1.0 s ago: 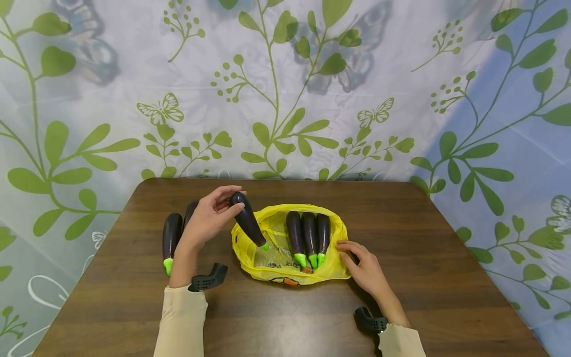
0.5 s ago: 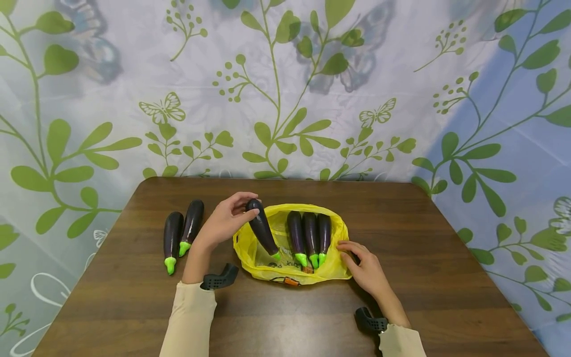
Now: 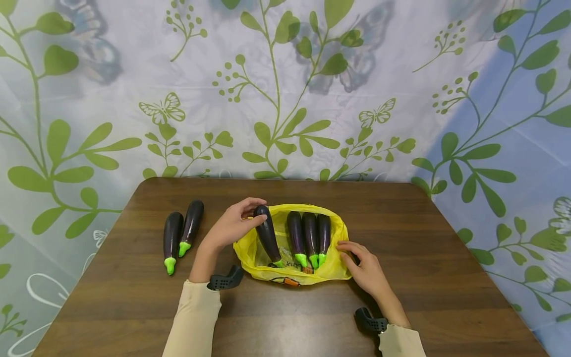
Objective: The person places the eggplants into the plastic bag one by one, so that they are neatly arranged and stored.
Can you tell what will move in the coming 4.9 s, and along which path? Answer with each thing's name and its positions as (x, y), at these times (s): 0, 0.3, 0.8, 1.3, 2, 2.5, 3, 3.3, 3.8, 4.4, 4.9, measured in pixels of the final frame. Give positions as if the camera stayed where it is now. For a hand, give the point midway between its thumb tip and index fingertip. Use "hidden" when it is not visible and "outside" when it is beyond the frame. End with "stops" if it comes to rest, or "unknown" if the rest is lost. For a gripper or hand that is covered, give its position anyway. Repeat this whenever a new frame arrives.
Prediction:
dark purple eggplant with green stem: (268, 235) (270, 239) (273, 243) (276, 242) (281, 240) (284, 242) stops
left hand: (270, 212) (272, 215) (279, 224) (282, 226) (281, 221) (281, 223) (284, 228) (287, 231) (285, 230) (281, 230) (286, 237)

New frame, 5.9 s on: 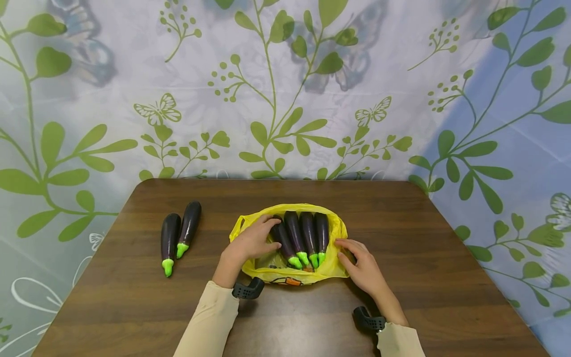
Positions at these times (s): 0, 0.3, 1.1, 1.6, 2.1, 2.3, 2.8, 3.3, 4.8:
left hand: (284, 234) (284, 232) (286, 227) (280, 224) (274, 221) (271, 220) (261, 218) (246, 212) (225, 207)

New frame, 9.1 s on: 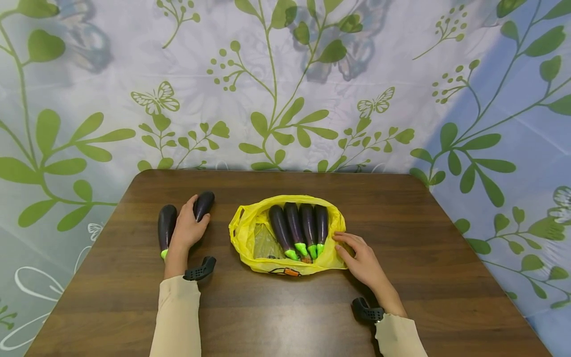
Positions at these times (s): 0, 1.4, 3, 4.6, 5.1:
dark purple eggplant with green stem: (197, 213) (196, 208) (197, 207) (199, 197) (200, 196)
left hand: (204, 204) (203, 200) (206, 198) (207, 188) (208, 188)

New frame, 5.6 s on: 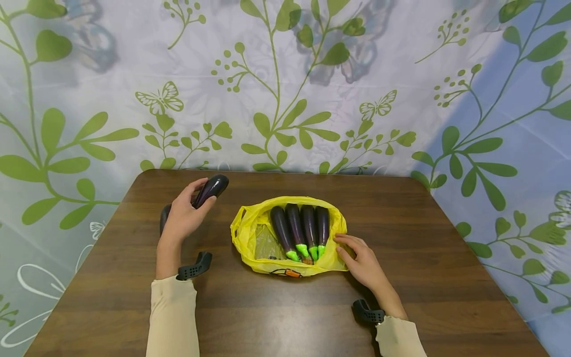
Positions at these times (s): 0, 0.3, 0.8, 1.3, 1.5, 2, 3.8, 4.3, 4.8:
dark purple eggplant with green stem: (204, 195) (207, 194) (210, 193) (213, 191) (214, 192) (217, 194) (228, 205) (231, 209) (238, 213)
left hand: (214, 189) (215, 189) (218, 188) (222, 186) (224, 187) (227, 188) (240, 197) (244, 201) (250, 206)

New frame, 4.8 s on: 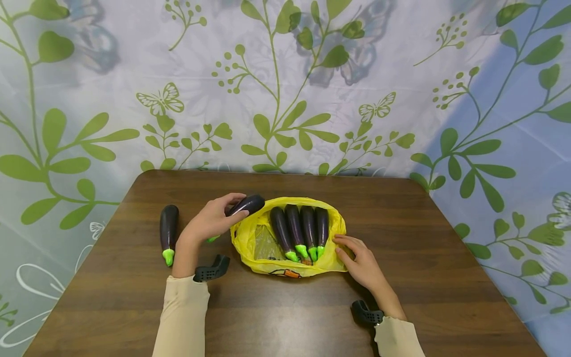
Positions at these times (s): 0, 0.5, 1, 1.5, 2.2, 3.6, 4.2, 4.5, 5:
dark purple eggplant with green stem: (237, 213) (240, 216) (244, 222) (245, 224) (247, 225) (254, 233) (260, 235) stops
left hand: (250, 206) (252, 209) (257, 217) (259, 219) (260, 218) (265, 222) (269, 220) stops

